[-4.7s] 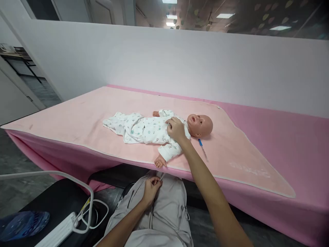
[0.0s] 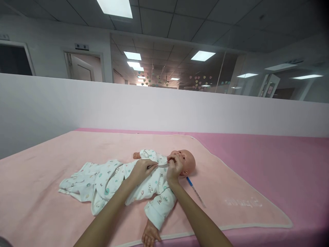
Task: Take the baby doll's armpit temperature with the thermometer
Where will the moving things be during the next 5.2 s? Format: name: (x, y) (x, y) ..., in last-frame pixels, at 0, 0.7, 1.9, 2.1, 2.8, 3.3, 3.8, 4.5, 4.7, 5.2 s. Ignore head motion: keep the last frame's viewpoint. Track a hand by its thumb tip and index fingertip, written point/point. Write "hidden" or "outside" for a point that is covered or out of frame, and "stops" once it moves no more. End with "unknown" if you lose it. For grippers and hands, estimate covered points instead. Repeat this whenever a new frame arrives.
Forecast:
left hand: (157, 166)/(160, 166) (155, 167)/(159, 166) (155, 161)/(155, 163) (154, 161)/(155, 164) (151, 162)/(153, 160) (150, 166)/(155, 159) (152, 166)/(155, 159) (148, 166)/(151, 166) (145, 176)/(148, 171) (145, 171)/(145, 166)
right hand: (171, 161)/(168, 160) (171, 161)/(167, 163) (155, 167)/(151, 161) (154, 166)/(151, 160) (156, 166)/(154, 157) (157, 167)/(153, 158) (157, 168)/(153, 157) (159, 168)/(153, 159) (160, 168)/(153, 162) (160, 169)/(154, 167)

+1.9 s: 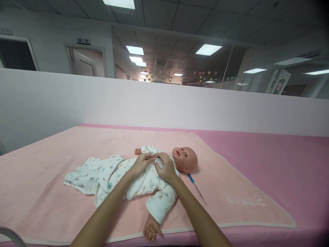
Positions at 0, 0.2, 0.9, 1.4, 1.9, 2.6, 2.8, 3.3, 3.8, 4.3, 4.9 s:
left hand: (157, 158)/(157, 160) (156, 158)/(157, 160) (153, 158)/(155, 157) (152, 163)/(157, 156) (154, 163)/(157, 156) (150, 163)/(152, 163) (147, 172)/(150, 168) (147, 168)/(147, 162) (148, 170)/(149, 169) (146, 168)/(150, 157) (162, 158)/(164, 154)
right hand: (157, 163)/(153, 157) (156, 163)/(153, 157) (158, 163)/(156, 154) (159, 164)/(155, 155) (159, 165)/(155, 154) (161, 164)/(155, 156) (162, 165)/(155, 159) (162, 165)/(156, 164) (161, 165)/(156, 166) (155, 162)/(155, 158) (168, 163)/(161, 162)

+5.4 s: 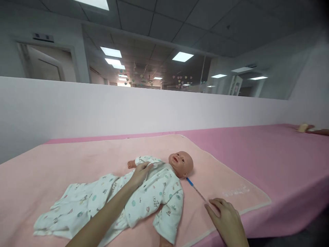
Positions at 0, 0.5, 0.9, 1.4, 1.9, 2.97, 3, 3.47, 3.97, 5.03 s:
thermometer with blue tip: (199, 193) (210, 198) (165, 167) hidden hidden hidden hidden hidden hidden hidden
left hand: (154, 163)/(155, 168) (149, 159)/(150, 162) (149, 161)/(151, 162) (148, 160)/(151, 160) (143, 165)/(142, 156) (142, 168)/(142, 164) stops
right hand: (208, 203)/(209, 203) (217, 203)/(218, 204) (174, 168)/(172, 169) (159, 161)/(156, 162) (160, 162)/(157, 163) (187, 154)/(180, 156) (187, 154)/(179, 157) (186, 155)/(178, 159) (187, 157)/(179, 160) (185, 158)/(181, 159)

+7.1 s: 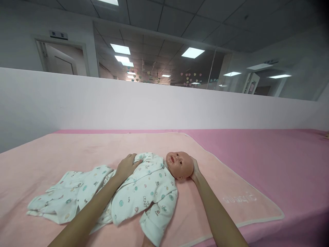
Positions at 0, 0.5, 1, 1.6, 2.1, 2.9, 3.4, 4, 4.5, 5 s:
left hand: (141, 159)/(138, 158) (141, 159)/(138, 158) (141, 160)/(139, 158) (152, 169)/(155, 165) (147, 159)/(149, 161) (146, 158)/(148, 156) (147, 160)/(148, 159) (150, 163)/(150, 163) (149, 163)/(150, 163) (151, 166)/(152, 168)

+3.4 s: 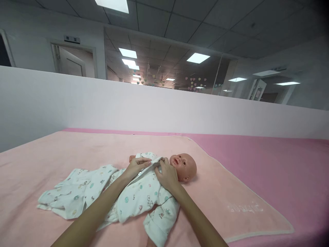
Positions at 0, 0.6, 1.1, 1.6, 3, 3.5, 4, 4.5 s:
thermometer with blue tip: hidden hidden hidden (173, 160) (154, 167) (209, 203) (203, 198) (202, 197)
left hand: (152, 162)/(153, 161) (155, 165)/(154, 165) (154, 165)/(154, 165) (155, 168)/(157, 171) (147, 164)/(149, 159) (147, 161)/(150, 163) (156, 163)/(156, 168) (162, 168)/(165, 172)
right hand: (158, 167)/(158, 166) (160, 167)/(159, 167) (163, 164)/(159, 164) (183, 160)/(181, 159) (166, 161)/(167, 165) (227, 212)/(228, 213) (207, 198)/(204, 199) (165, 172)/(162, 169)

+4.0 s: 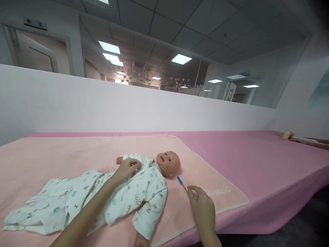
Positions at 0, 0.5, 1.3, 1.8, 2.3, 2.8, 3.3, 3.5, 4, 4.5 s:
left hand: (143, 163)/(143, 167) (148, 167)/(151, 170) (151, 163)/(153, 164) (150, 163)/(152, 162) (150, 170)/(154, 164) (151, 168)/(155, 164) (150, 167)/(153, 164) (150, 167)/(154, 165) (150, 168)/(152, 167) (150, 166)/(151, 166)
right hand: (188, 188)/(186, 189) (152, 170)/(149, 168) (153, 169)/(149, 161) (153, 167)/(150, 167) (153, 167)/(150, 166) (154, 168)/(150, 165) (154, 167)/(150, 165) (154, 168)/(151, 164) (154, 167)/(151, 166) (154, 168)/(151, 170)

